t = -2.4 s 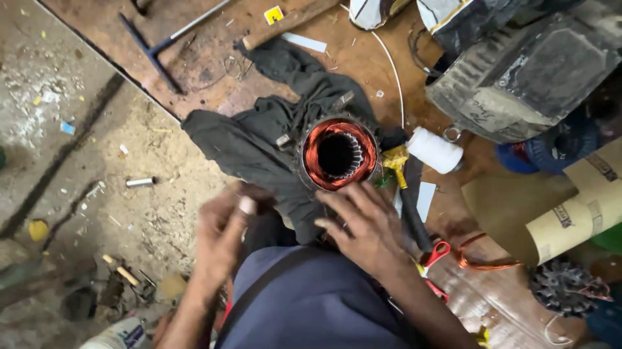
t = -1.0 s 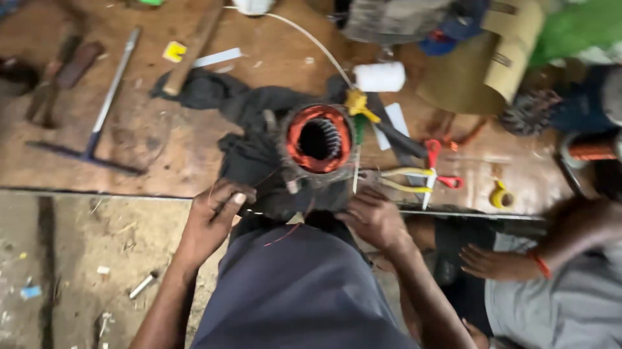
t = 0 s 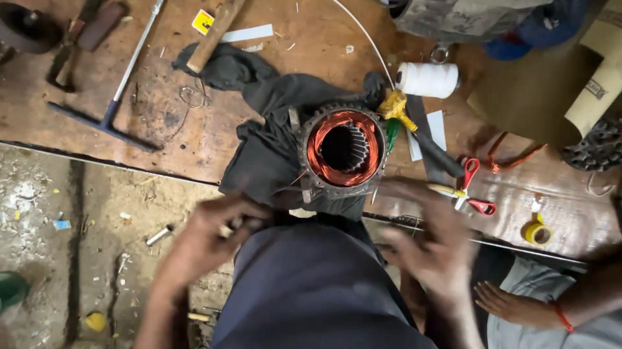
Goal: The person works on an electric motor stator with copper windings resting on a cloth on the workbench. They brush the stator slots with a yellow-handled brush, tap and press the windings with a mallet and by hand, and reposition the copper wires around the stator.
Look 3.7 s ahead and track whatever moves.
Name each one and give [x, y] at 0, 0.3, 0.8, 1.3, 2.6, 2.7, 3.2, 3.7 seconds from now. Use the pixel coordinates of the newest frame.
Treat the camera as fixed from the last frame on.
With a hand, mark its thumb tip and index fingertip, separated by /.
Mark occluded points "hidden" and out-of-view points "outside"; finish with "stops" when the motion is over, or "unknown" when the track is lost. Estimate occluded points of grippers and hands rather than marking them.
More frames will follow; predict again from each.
motor stator with copper windings: [343, 150] [345, 165] [351, 162] [342, 163] [358, 164] [360, 165] [358, 157] [356, 156]
left hand: [255, 225]/[263, 214] [219, 208]/[204, 181] [322, 196]/[349, 168] [323, 188]/[351, 164] [336, 205]/[374, 173] [336, 207]/[376, 172] [338, 203]/[371, 165] [338, 198]/[360, 162]
right hand: [374, 230]/[394, 184] [335, 211]/[344, 173] [347, 210]/[348, 189] [343, 205]/[347, 187] [360, 204]/[362, 180] [363, 204]/[364, 177] [358, 197]/[363, 168] [357, 190]/[362, 174]

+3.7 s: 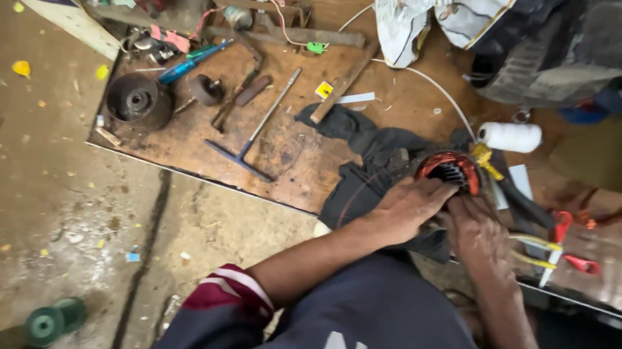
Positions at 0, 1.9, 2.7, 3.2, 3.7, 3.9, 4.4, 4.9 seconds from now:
motor stator with copper windings: [447, 177] [363, 137] [380, 166] [374, 156] [378, 152] stops
yellow mallet with black handle: [504, 182] [504, 182] [455, 157] [487, 201] [428, 221] [410, 213] [437, 240] [447, 202]
left hand: [425, 217]/[452, 182] [344, 152]/[358, 139] [372, 192]/[394, 171] [367, 194]/[362, 170] [370, 204]/[366, 165] [369, 200]/[365, 165] [369, 200]/[364, 167] [372, 198]/[368, 148]
right hand: [446, 209]/[453, 193] [502, 254]/[518, 246] [472, 182]/[486, 164] [480, 204]/[476, 200] [423, 232]/[422, 201] [427, 237]/[415, 216] [427, 225]/[409, 201] [448, 214]/[437, 183]

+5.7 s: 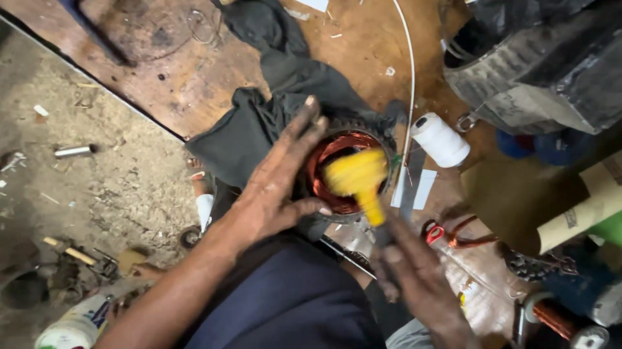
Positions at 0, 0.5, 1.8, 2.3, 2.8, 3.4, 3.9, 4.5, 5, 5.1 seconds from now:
yellow mallet with black handle: [377, 221] [396, 209] [481, 197] [377, 224] [405, 221] [352, 235] [342, 227] [356, 240] [449, 205] [401, 204]
left hand: [324, 215]/[321, 122] [321, 216]/[314, 122] [321, 211]/[318, 189] [318, 213]/[316, 188] [323, 218]/[328, 149] [323, 220]/[320, 139] [326, 215]/[321, 137] [317, 235]/[334, 152] [323, 212]/[322, 172] [320, 210]/[319, 171]
right hand: [393, 247]/[383, 225] [411, 239]/[404, 225] [466, 233]/[468, 180] [406, 242]/[393, 198] [411, 246]/[407, 200] [358, 260]/[357, 215] [356, 265]/[345, 235] [379, 277]/[359, 256] [431, 236]/[431, 192] [412, 235]/[413, 194]

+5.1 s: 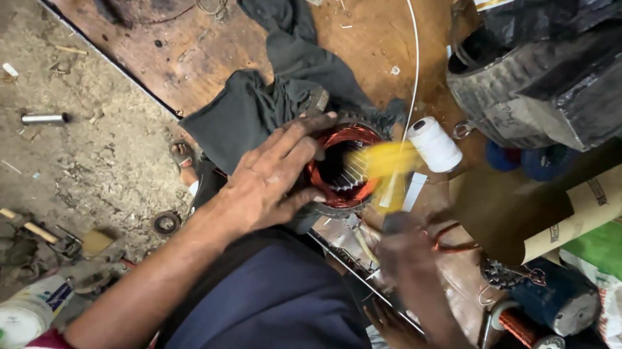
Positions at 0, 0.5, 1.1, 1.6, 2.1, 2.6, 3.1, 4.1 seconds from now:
motor stator with copper windings: [344, 166] [339, 162] [331, 165] [340, 166] [340, 166] [317, 164] [324, 176] [284, 144]
yellow mallet with black handle: [391, 207] [420, 207] [390, 209] [397, 216] stops
left hand: [313, 200]/[317, 159] [303, 190]/[333, 170] [301, 198]/[311, 188] [310, 195]/[328, 163] [278, 154]/[289, 145] [90, 77]/[108, 64] [314, 185]/[327, 139] [348, 159]/[357, 152]
right hand: [401, 235]/[404, 195] [403, 230]/[416, 195] [381, 225]/[405, 203] [345, 225]/[356, 212] [424, 266]/[441, 252] [326, 149]/[323, 116] [467, 230]/[480, 232] [421, 222]/[429, 207]

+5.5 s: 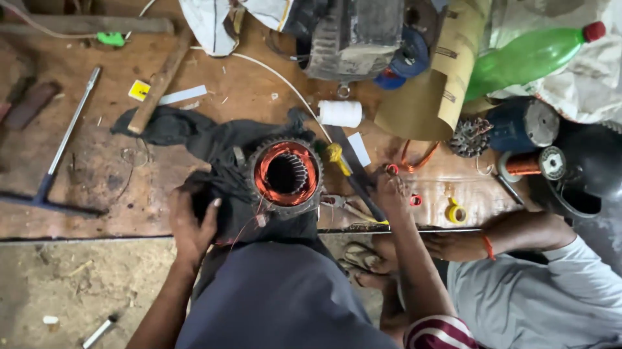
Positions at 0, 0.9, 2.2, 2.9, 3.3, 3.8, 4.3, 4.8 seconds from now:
motor stator with copper windings: [286, 175] [286, 175] [298, 145] [312, 155] [313, 156] [311, 155] [310, 153] [308, 150]
long flat steel blade: [356, 170] [371, 176] [473, 98] [371, 40] [360, 50] [364, 51] [384, 59] [350, 145]
left hand: [215, 200]/[200, 187] [222, 201]/[203, 187] [306, 166]/[307, 154] [308, 171]/[305, 156] stops
right hand: [368, 188]/[374, 176] [383, 203]/[388, 185] [423, 157]/[420, 120] [330, 77]/[335, 67] [308, 94]/[315, 85] [297, 105]/[305, 87] [306, 108]/[296, 98] [301, 130]/[295, 121]

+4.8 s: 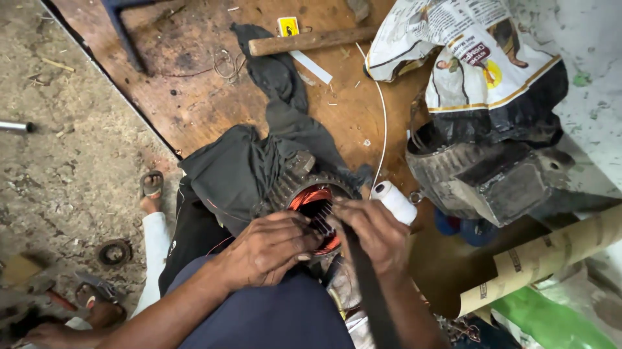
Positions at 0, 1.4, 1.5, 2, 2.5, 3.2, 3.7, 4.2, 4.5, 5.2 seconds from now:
long flat steel blade: [369, 286] [461, 213] [467, 209] [462, 177] [458, 146] [369, 311] [442, 150] [442, 213] [317, 296] [388, 211]
left hand: [306, 259]/[315, 242] [305, 258]/[310, 245] [304, 257]/[310, 244] [300, 252]/[306, 243] [299, 253]/[302, 248] [302, 250]/[309, 239] [302, 248]/[306, 245] [300, 251]/[307, 241] [303, 248]/[307, 237] [298, 247]/[302, 239]
right hand: [336, 216]/[340, 206] [348, 209]/[353, 193] [357, 201]/[369, 181] [345, 208]/[346, 195] [352, 194]/[348, 181] [347, 238]/[348, 208] [355, 191]/[356, 183] [359, 201]/[369, 181] [351, 236]/[353, 206] [349, 199]/[356, 192]

